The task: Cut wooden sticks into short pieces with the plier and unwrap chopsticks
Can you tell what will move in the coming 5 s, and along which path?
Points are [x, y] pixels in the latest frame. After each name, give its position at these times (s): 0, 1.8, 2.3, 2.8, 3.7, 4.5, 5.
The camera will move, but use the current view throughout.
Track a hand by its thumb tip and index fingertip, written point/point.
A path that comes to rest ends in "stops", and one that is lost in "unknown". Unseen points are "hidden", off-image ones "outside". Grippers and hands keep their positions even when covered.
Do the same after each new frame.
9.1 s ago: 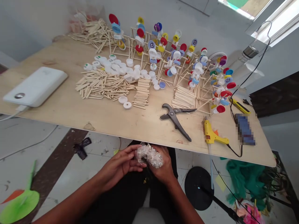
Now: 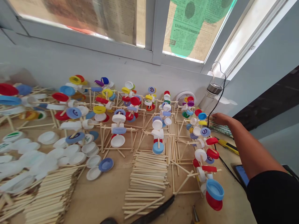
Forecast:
small bunch of wrapped chopsticks: [221, 129] [228, 103] [248, 109] [278, 139] hidden hidden hidden
right hand: [209, 121]/[209, 119] [217, 105]/[218, 104] [225, 107]/[222, 107] [277, 147]/[276, 149] unknown

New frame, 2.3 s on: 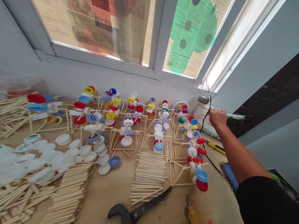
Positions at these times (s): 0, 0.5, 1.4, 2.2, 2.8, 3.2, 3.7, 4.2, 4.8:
small bunch of wrapped chopsticks: [229, 116] [250, 138] hidden hidden hidden hidden hidden hidden hidden
right hand: [212, 114]/[209, 114] [249, 145]/[247, 146] unknown

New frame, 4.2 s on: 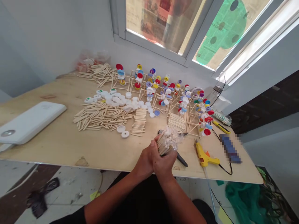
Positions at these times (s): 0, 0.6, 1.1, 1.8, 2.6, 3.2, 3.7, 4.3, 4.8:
large bundle of wrapped chopsticks: [166, 142] [169, 154] [145, 140] [135, 137] [134, 137] [142, 140] [147, 146] [152, 153] [152, 154]
bottle-cap pinwheel on stick frame: [205, 125] [205, 125] [205, 125] [203, 123] [206, 121] [208, 121] [211, 122] stops
left hand: [163, 154]/[164, 144] [157, 170]/[162, 156] [141, 155]/[141, 151] [140, 150]/[137, 148] [142, 149]/[138, 148] [140, 149]/[142, 144] unknown
right hand: [152, 141]/[156, 139] [169, 142]/[175, 138] [196, 145]/[196, 134] [208, 124]/[206, 125] [208, 123]/[207, 126] [212, 123]/[210, 125] [215, 123]/[213, 124] stops

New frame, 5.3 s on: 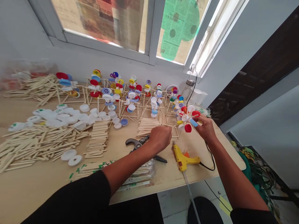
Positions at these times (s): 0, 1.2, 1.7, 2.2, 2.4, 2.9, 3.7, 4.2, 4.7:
bottle-cap pinwheel on stick frame: [187, 119] [178, 121] stops
left hand: [170, 135]/[168, 136] [167, 130]/[164, 132] [168, 130]/[166, 132] [167, 130]/[166, 132] [166, 131]/[167, 133] [168, 129]/[167, 124] [167, 129]/[168, 126] [158, 154]/[161, 152] [89, 208]/[95, 200]
right hand: [191, 121]/[190, 123] [181, 121]/[181, 124] [180, 122]/[180, 124] [181, 123]/[181, 125] [182, 124]/[181, 126] [182, 123]/[181, 125] [181, 123]/[180, 125] [195, 137]/[192, 137] [167, 184]/[163, 180]

